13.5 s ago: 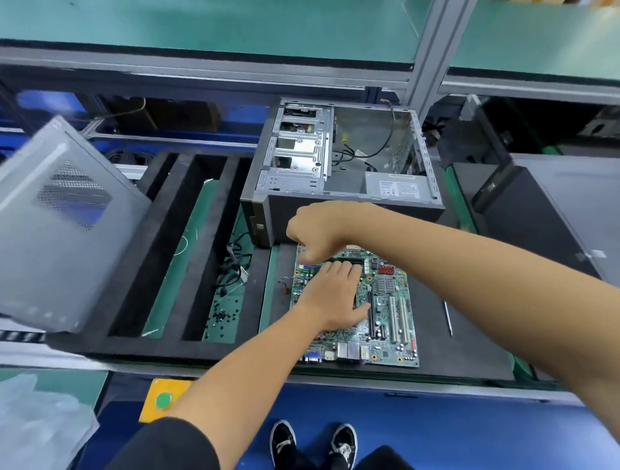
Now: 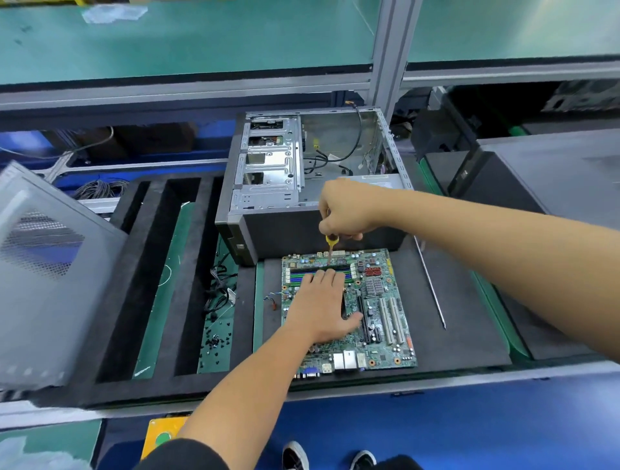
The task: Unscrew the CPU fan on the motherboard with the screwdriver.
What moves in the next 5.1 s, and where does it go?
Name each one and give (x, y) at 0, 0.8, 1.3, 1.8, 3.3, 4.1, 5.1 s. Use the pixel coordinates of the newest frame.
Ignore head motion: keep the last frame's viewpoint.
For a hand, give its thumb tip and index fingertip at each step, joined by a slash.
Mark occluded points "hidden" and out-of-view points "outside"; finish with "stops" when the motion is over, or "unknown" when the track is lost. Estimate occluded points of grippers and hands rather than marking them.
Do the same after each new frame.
yellow and black screwdriver: (331, 239) (357, 266) (353, 267) (351, 266) (352, 268) (351, 268) (354, 262)
left hand: (361, 310)/(339, 279) (354, 289)/(343, 277) stops
right hand: (328, 226)/(342, 237) (351, 251)/(362, 260) (349, 249)/(366, 260) (350, 266)/(368, 262) (343, 252)/(365, 262) (344, 249)/(358, 262) (351, 243)/(361, 257)

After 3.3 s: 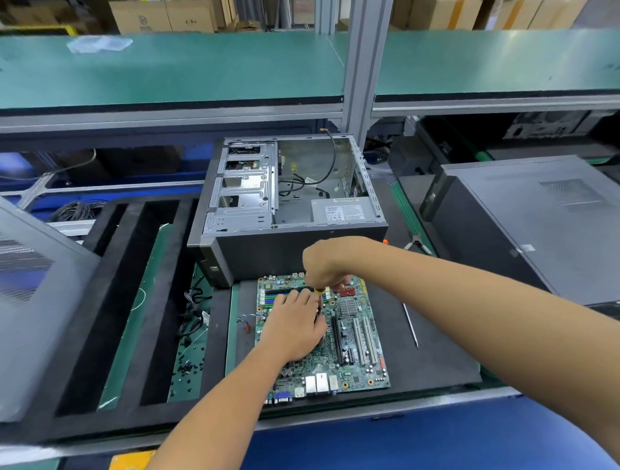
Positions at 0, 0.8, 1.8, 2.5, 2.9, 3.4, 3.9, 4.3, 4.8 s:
yellow and black screwdriver: (320, 289) (320, 289) (324, 283) hidden hidden (322, 290) (320, 299) (325, 304) hidden
left hand: (323, 310)/(315, 302) (323, 311)/(315, 304) (323, 311)/(315, 299) (321, 310)/(313, 303) (322, 311)/(314, 302) (321, 349)/(314, 299) (318, 346)/(314, 305) (328, 347)/(306, 319) (332, 336)/(313, 304)
right hand: (312, 273)/(332, 283) (313, 270)/(326, 283) (320, 264)/(330, 278) (311, 272)/(326, 276) (314, 277)/(320, 273) (317, 272)/(331, 280) (322, 278)/(330, 282) (318, 294)/(329, 293) (325, 300)/(338, 297)

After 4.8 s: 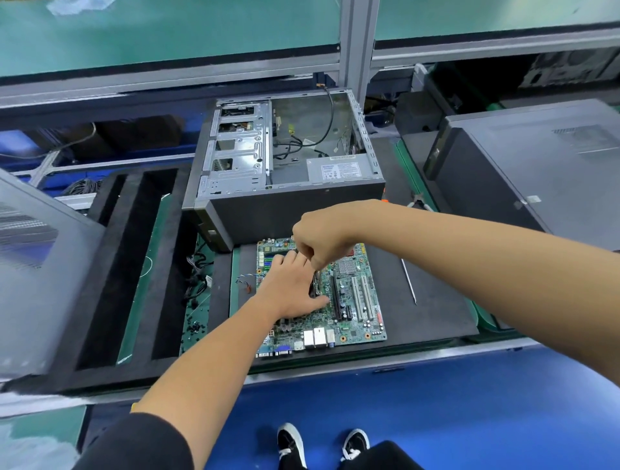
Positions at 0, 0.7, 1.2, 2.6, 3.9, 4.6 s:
left hand: (328, 294)/(310, 264) (327, 294)/(310, 266) (326, 294)/(308, 269) (328, 305)/(308, 276) (324, 301)/(307, 280) (321, 300)/(306, 282)
right hand: (319, 256)/(331, 253) (319, 261)/(332, 260) (317, 257)/(329, 258) (313, 251)/(320, 261) (304, 245)/(326, 250) (303, 262)/(305, 258)

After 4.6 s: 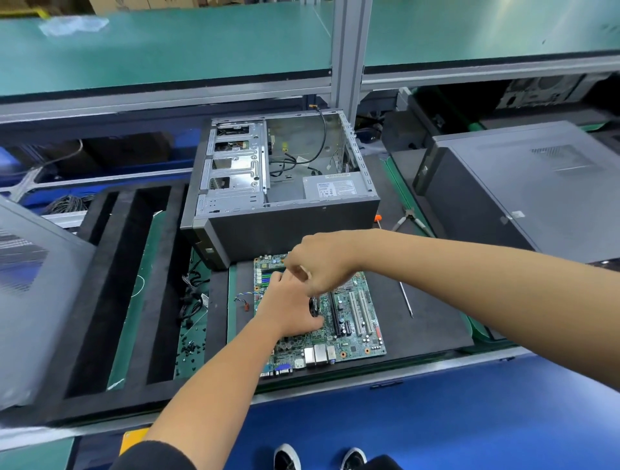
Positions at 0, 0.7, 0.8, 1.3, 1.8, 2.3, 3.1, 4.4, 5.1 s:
right hand: (305, 279)/(307, 276) (308, 261)/(324, 272) (315, 265)/(331, 275) (321, 274)/(318, 271) (306, 283)/(298, 272) (299, 259)/(325, 273) (314, 261)/(316, 263) (296, 274)/(303, 276) (295, 269)/(303, 267)

